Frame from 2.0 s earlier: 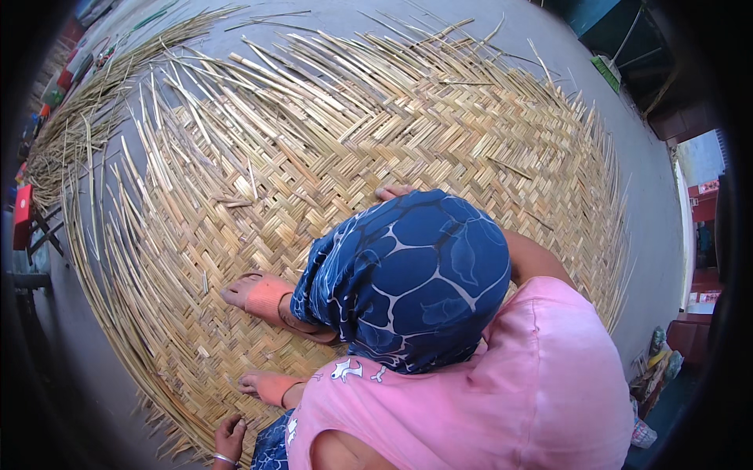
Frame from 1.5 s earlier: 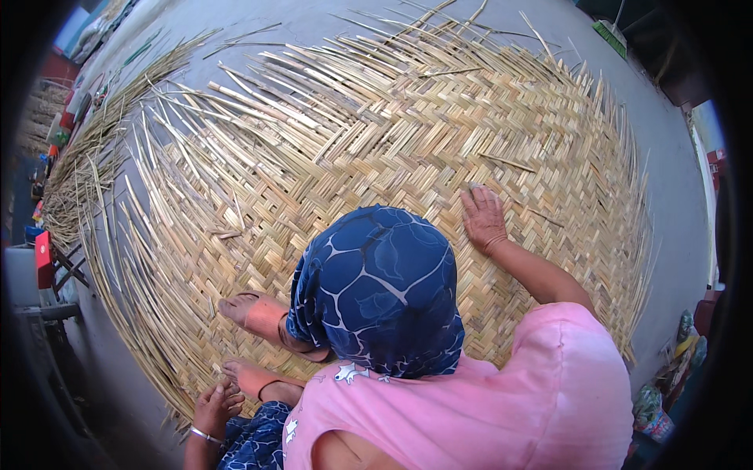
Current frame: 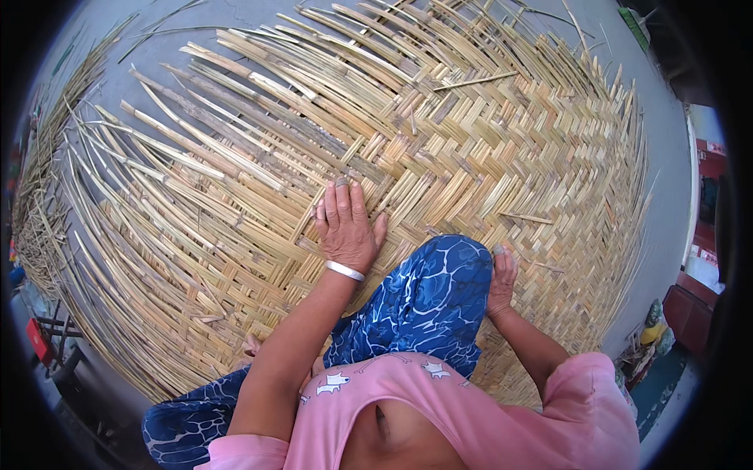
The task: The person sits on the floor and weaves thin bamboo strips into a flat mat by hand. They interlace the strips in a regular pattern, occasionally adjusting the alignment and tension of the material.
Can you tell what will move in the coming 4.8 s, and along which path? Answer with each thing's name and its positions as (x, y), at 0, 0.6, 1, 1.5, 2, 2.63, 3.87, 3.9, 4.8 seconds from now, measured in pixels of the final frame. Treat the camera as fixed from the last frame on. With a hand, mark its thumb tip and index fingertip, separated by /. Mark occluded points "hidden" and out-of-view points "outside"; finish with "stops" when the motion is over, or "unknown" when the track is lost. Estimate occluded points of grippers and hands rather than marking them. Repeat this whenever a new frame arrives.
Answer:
left hand: (381, 217)/(355, 185) (383, 194)/(349, 163) (384, 192)/(356, 151) (373, 173)/(364, 135) (361, 165)/(370, 132) (387, 182)/(374, 143) (378, 162)/(354, 144) (378, 163)/(355, 145) (378, 169)/(361, 148)
right hand: (472, 277)/(485, 252) (472, 268)/(482, 245) (497, 190)/(497, 175) (421, 72)/(433, 50) (403, 91)/(422, 60) (403, 94)/(424, 67) (383, 107)/(410, 64) (383, 107)/(410, 63) (406, 93)/(423, 65)

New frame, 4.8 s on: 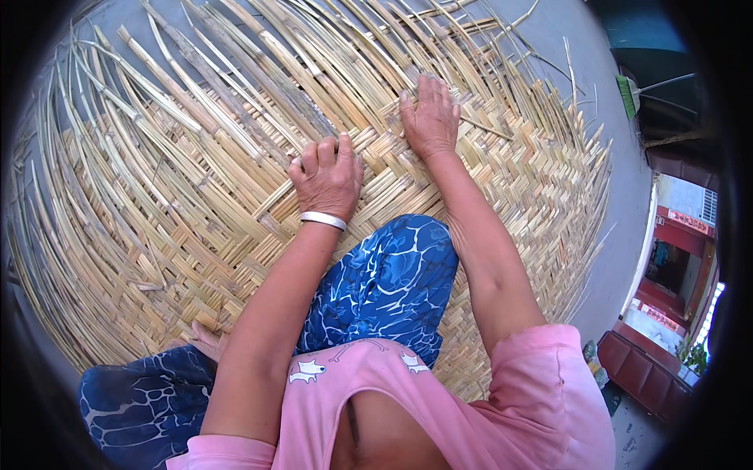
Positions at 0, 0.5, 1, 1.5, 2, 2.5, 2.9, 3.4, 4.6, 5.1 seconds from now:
long flat bamboo strip: hidden (452, 10) (452, 10) (452, 10) (452, 10) (452, 10) (455, 20) (462, 6) outside outside
left hand: (357, 161)/(346, 137) (361, 158)/(348, 134) (271, 113)/(273, 99) (354, 44)/(350, 33) (380, 29)/(367, 21) (381, 38)/(363, 21) (378, 32)/(372, 25) (372, 23)/(363, 20) unknown
right hand: (402, 97)/(425, 75) (417, 95)/(429, 82) (280, 108)/(285, 104) (254, 164)/(252, 158) (230, 169)/(236, 172) (235, 181)/(227, 177) (218, 187)/(220, 174) (236, 180)/(228, 176) (224, 165)/(225, 157) (294, 42)/(323, 24)

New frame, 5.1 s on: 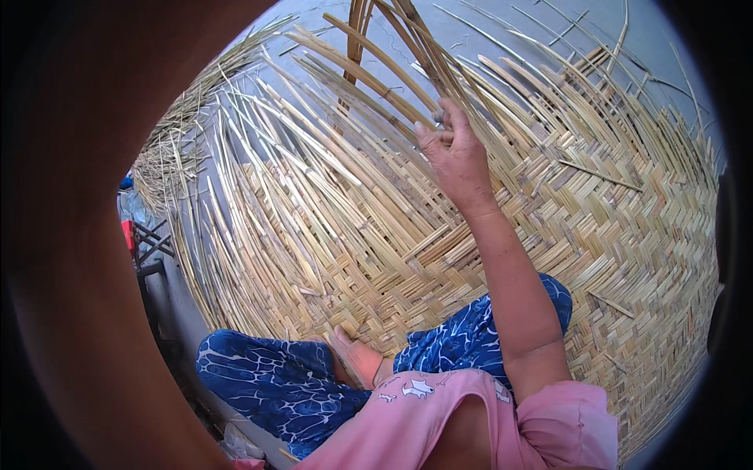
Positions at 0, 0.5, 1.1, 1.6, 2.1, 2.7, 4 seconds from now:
long flat bamboo strip: outside outside outside outside hidden (602, 183) (596, 148)
right hand: (418, 125)/(442, 101) (522, 77)/(554, 44) (683, 138)/(643, 71) (685, 147)/(659, 86) (600, 88)/(578, 49) (414, 129)/(414, 121) (448, 131)/(444, 129)

